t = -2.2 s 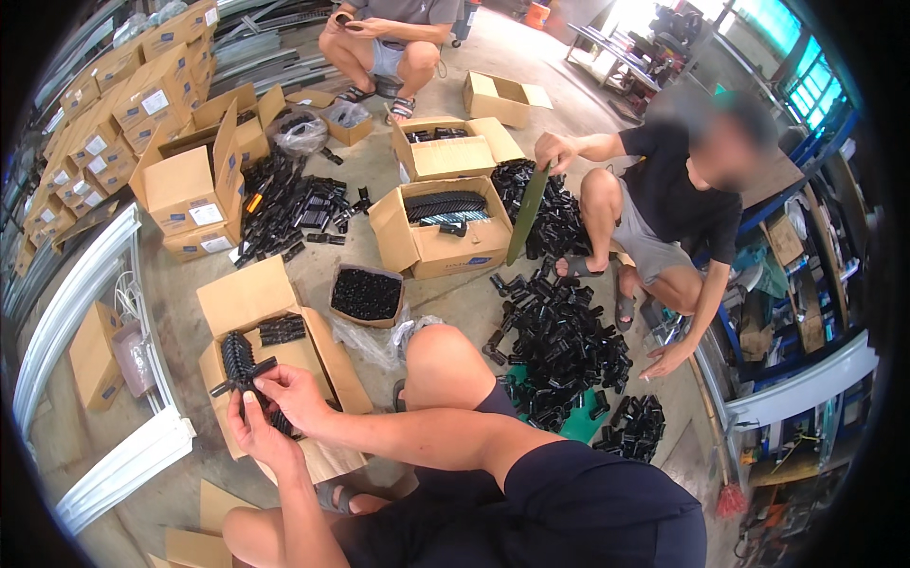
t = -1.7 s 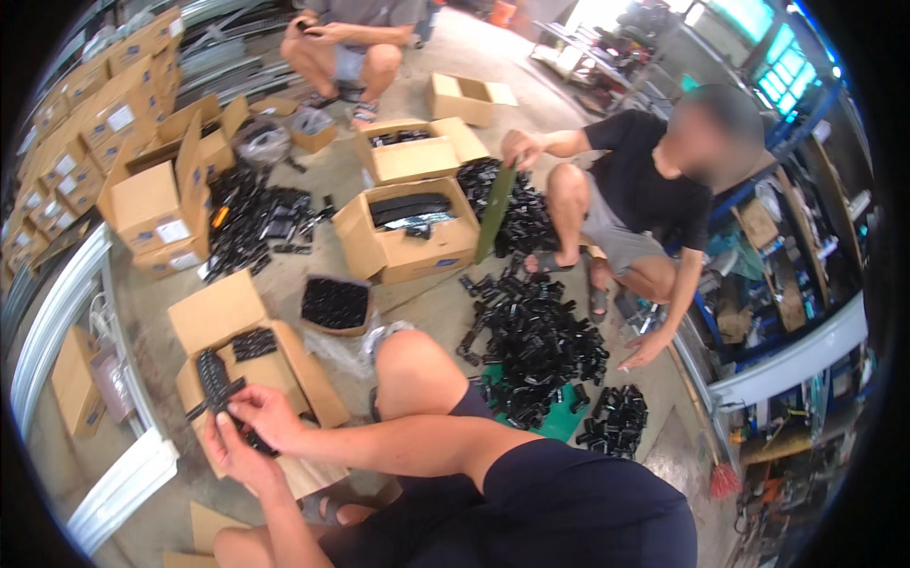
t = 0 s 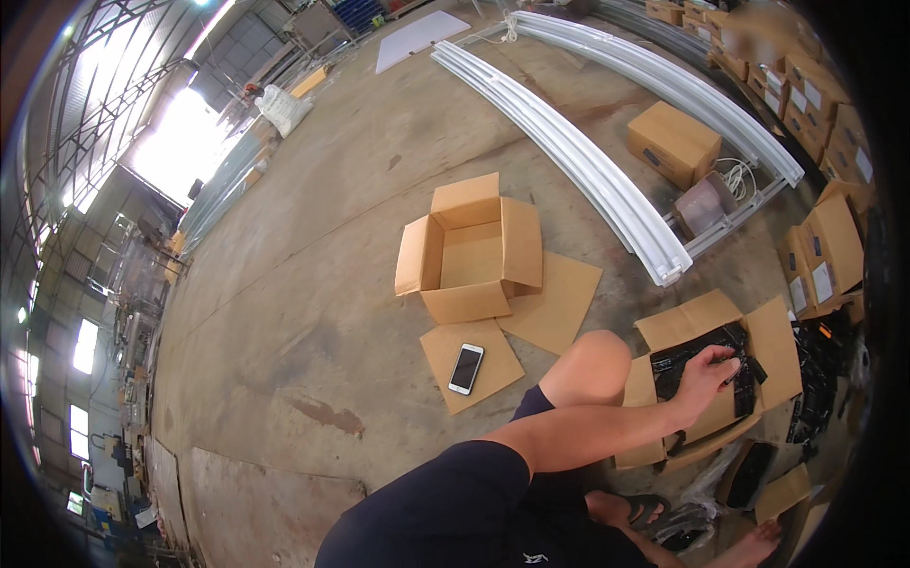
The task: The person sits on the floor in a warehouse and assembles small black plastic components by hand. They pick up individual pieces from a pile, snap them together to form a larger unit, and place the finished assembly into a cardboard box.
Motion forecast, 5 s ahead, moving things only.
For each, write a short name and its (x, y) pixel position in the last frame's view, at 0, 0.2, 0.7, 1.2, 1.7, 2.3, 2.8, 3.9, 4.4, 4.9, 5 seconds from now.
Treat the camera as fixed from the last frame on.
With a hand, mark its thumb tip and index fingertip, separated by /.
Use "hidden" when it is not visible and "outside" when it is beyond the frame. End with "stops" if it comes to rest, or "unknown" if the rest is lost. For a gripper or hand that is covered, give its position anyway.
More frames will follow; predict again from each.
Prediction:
black T-shaped joint assembly: (742, 366) (740, 376) (759, 402) (753, 397) (757, 398) (756, 400) (753, 400) (755, 409) stops
left hand: (738, 362)/(737, 357) (737, 372)/(736, 360) (746, 405)/(750, 397) (744, 401)/(748, 389) (747, 403)/(750, 391) (744, 405)/(748, 394) (744, 405)/(747, 394) (746, 413)/(749, 400) stops
right hand: (779, 529)/(782, 518) (766, 488)/(765, 479) (751, 426)/(753, 421) (751, 416)/(754, 411) (752, 410)/(751, 408) (751, 414)/(748, 411) (748, 414)/(745, 411) (752, 427)/(751, 422) stops

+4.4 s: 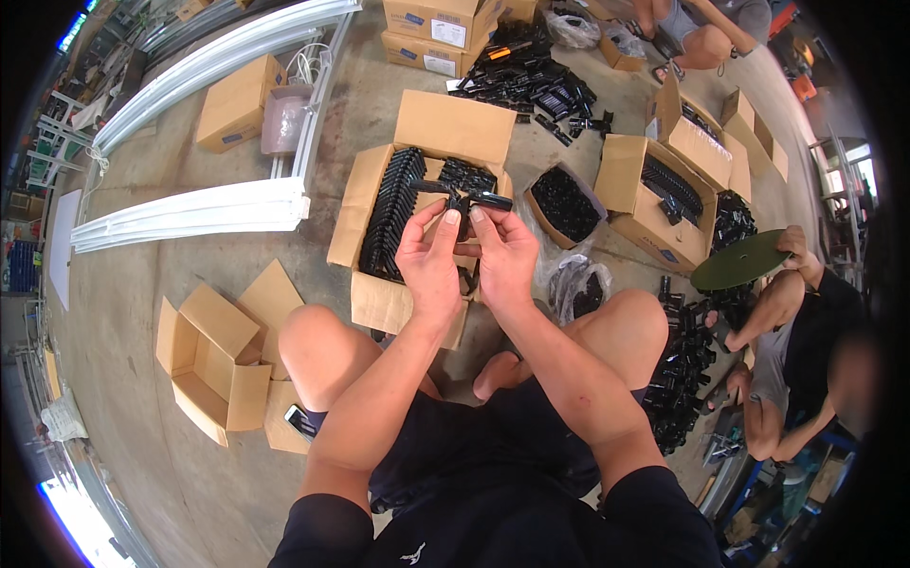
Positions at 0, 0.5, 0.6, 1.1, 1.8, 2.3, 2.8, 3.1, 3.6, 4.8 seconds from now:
left hand: (452, 216)/(444, 202) (451, 215)/(444, 201) (451, 216)/(445, 203) (453, 215)/(446, 202) (456, 214)/(449, 201) (455, 215)/(448, 202) (457, 214)/(450, 202) (457, 213)/(450, 201) (458, 213)/(452, 199) (424, 210)/(429, 200)

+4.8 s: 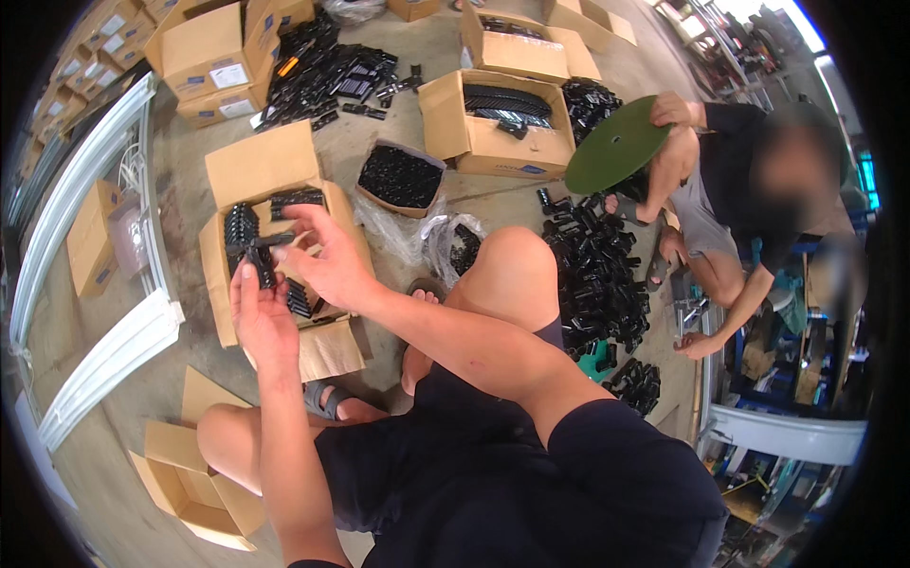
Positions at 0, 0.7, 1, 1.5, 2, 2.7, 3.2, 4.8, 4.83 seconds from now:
black T-shaped joint assembly: (262, 253) (273, 299) (280, 311) (255, 317) (232, 323) (256, 325) (264, 300) (142, 267) (146, 262)
left hand: (245, 272)/(248, 258) (264, 310)/(273, 296) (284, 322)/(289, 310) (213, 315)/(224, 301) (198, 335)/(207, 314) (252, 336)/(250, 306) (254, 312)/(257, 282) (142, 268)/(155, 255) (145, 266)/(158, 254)
right hand: (279, 257)/(281, 232) (284, 313)/(280, 291) (279, 318)/(285, 296) (180, 376)/(194, 337) (179, 399)/(182, 352) (276, 323)/(270, 292) (280, 289)/(272, 255) (334, 95)/(338, 99) (339, 86)/(344, 92)

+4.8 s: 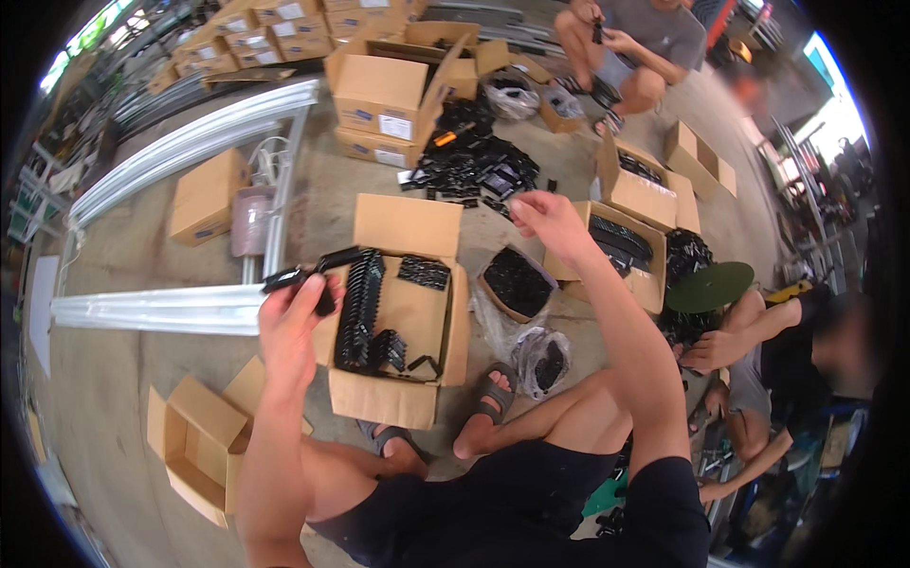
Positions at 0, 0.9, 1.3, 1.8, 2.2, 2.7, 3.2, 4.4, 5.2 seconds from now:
black T-shaped joint assembly: (313, 275) (308, 280) (299, 288) (298, 283) (301, 266) (282, 290) (339, 311) (422, 368) (420, 374)
stack of black joint halves: hidden (508, 173) (513, 179) (514, 202) (487, 225) (410, 298) stops
left hand: (313, 280)/(324, 274) (308, 276)/(296, 275) (293, 289)/(279, 284) (290, 289)/(283, 280) (296, 270)/(299, 260) (278, 293)/(284, 285) (325, 313)/(338, 303) (423, 368)/(429, 354) (419, 371)/(426, 367)
right hand: (514, 205)/(513, 208) (489, 183)/(523, 183) (499, 187)/(526, 175) (514, 190)/(512, 189) (503, 233)/(493, 218) (413, 313)/(410, 300) (412, 322)/(416, 320) (470, 354)/(461, 329) (444, 388)/(429, 361)

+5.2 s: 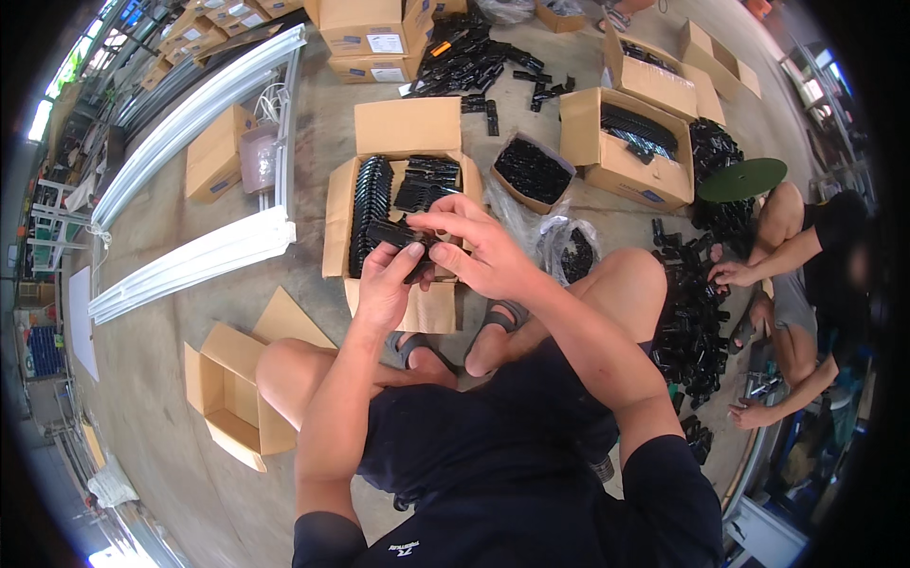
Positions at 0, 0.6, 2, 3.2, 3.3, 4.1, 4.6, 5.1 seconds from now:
black T-shaped joint assembly: (412, 244) (420, 242) (459, 280) (449, 238) (452, 236) (459, 241) (457, 247) (448, 243)
left hand: (414, 245)/(423, 241) (425, 249)/(433, 238) (458, 270)/(473, 270) (456, 250)/(449, 228) (453, 249)/(450, 227) (454, 253)/(450, 229) (455, 258)/(452, 239) (446, 250)/(443, 233)
right hand: (434, 250)/(417, 225) (446, 249)/(437, 231) (468, 252)/(460, 243) (460, 220)/(461, 204) (459, 225)/(456, 199) (464, 237)/(460, 213) (459, 242)/(455, 219) (458, 219)/(451, 202)

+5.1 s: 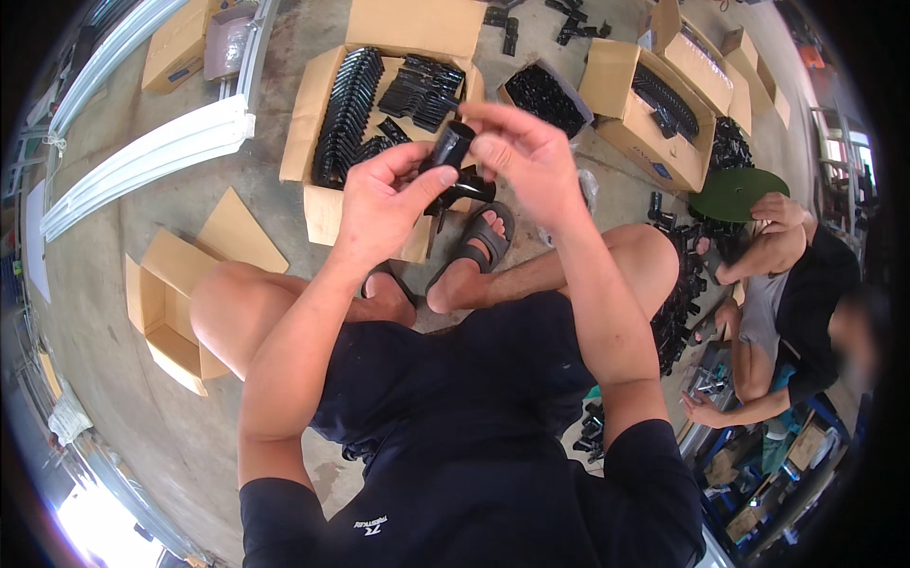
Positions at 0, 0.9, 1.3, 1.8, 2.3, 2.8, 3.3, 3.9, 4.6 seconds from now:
black T-shaped joint assembly: (451, 168) (457, 158) (434, 154) (428, 149) (423, 113) (420, 109) (419, 122) (434, 123) (438, 135)
small black bolt: hidden hidden hidden hidden (540, 61) (453, 105) hidden hidden hidden
left hand: (447, 175)/(446, 153) (456, 167)/(450, 145) (435, 155)/(429, 140) (428, 153)/(423, 141) (426, 125)/(411, 102) (423, 130)/(406, 105) (420, 145)/(404, 131) (435, 150)/(416, 123) (433, 141)/(435, 109)
right hand: (475, 142)/(467, 117) (470, 144)/(459, 116) (556, 75)/(559, 75) (532, 120)/(537, 116) (537, 63)/(539, 63) (466, 107)/(456, 97) (433, 132)/(423, 119) (461, 124)/(462, 85) (461, 122)/(461, 93)

